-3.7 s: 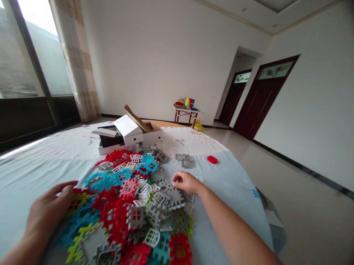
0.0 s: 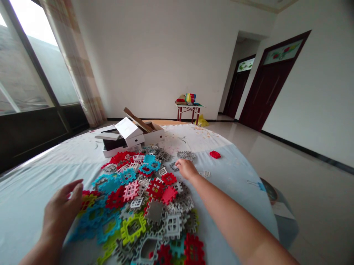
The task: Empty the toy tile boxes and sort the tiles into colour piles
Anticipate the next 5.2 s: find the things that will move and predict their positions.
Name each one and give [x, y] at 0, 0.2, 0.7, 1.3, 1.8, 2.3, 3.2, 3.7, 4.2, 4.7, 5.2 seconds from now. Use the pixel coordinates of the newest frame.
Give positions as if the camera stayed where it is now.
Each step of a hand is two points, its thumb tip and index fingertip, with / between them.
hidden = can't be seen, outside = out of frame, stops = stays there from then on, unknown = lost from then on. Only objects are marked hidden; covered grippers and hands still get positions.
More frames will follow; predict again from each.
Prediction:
white window tile: hidden [169, 163] [203, 166] [203, 171] [204, 175] [204, 175] [204, 175] [204, 175] hidden hidden hidden
white window tile: hidden hidden hidden hidden hidden hidden hidden [187, 199] [203, 172] [203, 173] hidden
grey frame tile: hidden hidden hidden hidden hidden hidden hidden hidden [179, 187] [179, 184] [187, 168]
right hand: [178, 166]/[175, 167] [170, 165]/[168, 165] [202, 164]/[199, 163] [189, 189]/[188, 185] [179, 244]/[169, 214] [171, 213]/[172, 207] [206, 165]/[206, 163] [194, 202]/[188, 199] [205, 169]/[202, 166] [179, 186]/[176, 180] [189, 166]/[188, 161]

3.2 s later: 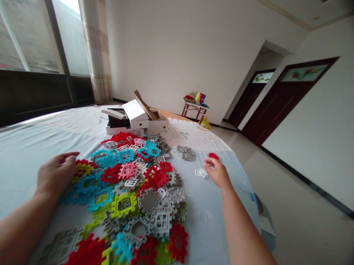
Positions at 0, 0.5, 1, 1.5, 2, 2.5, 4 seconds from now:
white window tile: hidden [180, 191] [201, 170] [201, 170] hidden hidden hidden
grey frame tile: hidden hidden [173, 179] [174, 176] [185, 162] [186, 151] hidden
right hand: [205, 164]/[204, 162] [185, 196]/[181, 192] [202, 167]/[200, 164] [175, 176]/[173, 170] [188, 161]/[188, 156] [188, 147]/[189, 144] [170, 159]/[168, 158]

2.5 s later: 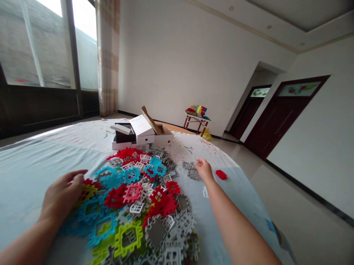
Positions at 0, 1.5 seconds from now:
right hand: [195, 163]/[196, 160] [177, 177]/[175, 176]

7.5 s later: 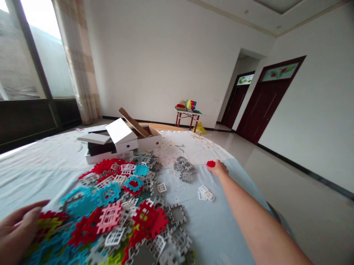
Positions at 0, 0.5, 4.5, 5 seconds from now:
small pale window tile: [161, 188] hidden [194, 181] [198, 190]
right hand: [208, 166]/[215, 162] [159, 190]/[155, 179] [193, 184]/[191, 181] [197, 191]/[197, 192]

